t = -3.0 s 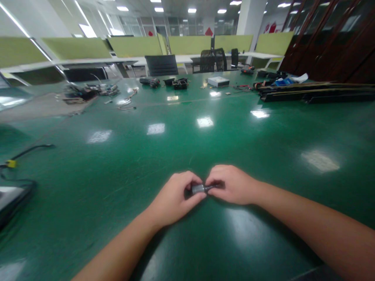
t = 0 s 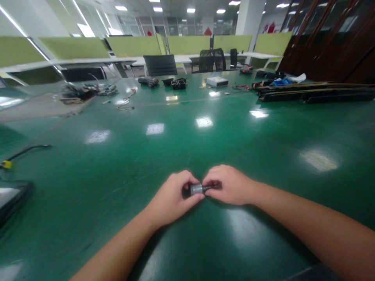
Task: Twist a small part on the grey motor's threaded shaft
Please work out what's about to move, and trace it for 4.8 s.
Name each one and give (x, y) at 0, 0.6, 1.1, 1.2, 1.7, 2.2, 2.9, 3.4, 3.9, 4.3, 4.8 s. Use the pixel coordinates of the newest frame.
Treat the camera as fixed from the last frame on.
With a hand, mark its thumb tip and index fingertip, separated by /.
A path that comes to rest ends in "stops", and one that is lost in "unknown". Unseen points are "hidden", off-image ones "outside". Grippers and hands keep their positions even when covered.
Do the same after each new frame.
right hand: (207, 193)/(204, 190) (211, 193)/(207, 191) (224, 189)/(220, 189) (226, 188)/(222, 188) (220, 191)/(217, 190) (212, 194)/(205, 192) (209, 196)/(205, 193) (210, 195)/(207, 193) (217, 194)/(213, 192) (229, 188)/(225, 187) (212, 193)/(210, 190)

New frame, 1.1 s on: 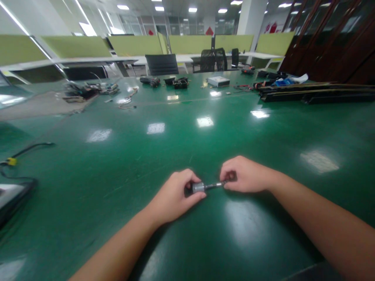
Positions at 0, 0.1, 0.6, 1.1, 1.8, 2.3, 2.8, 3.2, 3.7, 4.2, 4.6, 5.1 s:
right hand: (227, 186)/(223, 186) (229, 186)/(225, 185) (224, 189)/(220, 187) (215, 191)/(208, 190) (213, 193)/(208, 191) (214, 192)/(210, 190) (220, 191)/(216, 189) (232, 186)/(228, 184) (216, 190)/(213, 187) (209, 192)/(206, 187) stops

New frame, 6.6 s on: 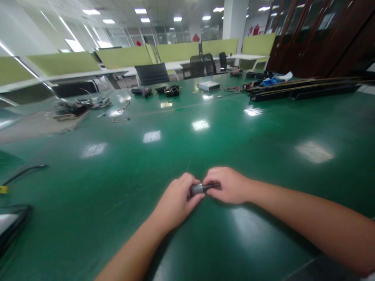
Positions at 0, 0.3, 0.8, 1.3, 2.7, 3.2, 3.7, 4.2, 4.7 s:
right hand: (209, 192)/(205, 190) (208, 193)/(205, 191) (206, 193)/(204, 192) (208, 194)/(206, 192) (209, 197)/(204, 191) (207, 195)/(204, 192) (206, 195)/(205, 193) (210, 195)/(207, 193) (216, 193)/(214, 191)

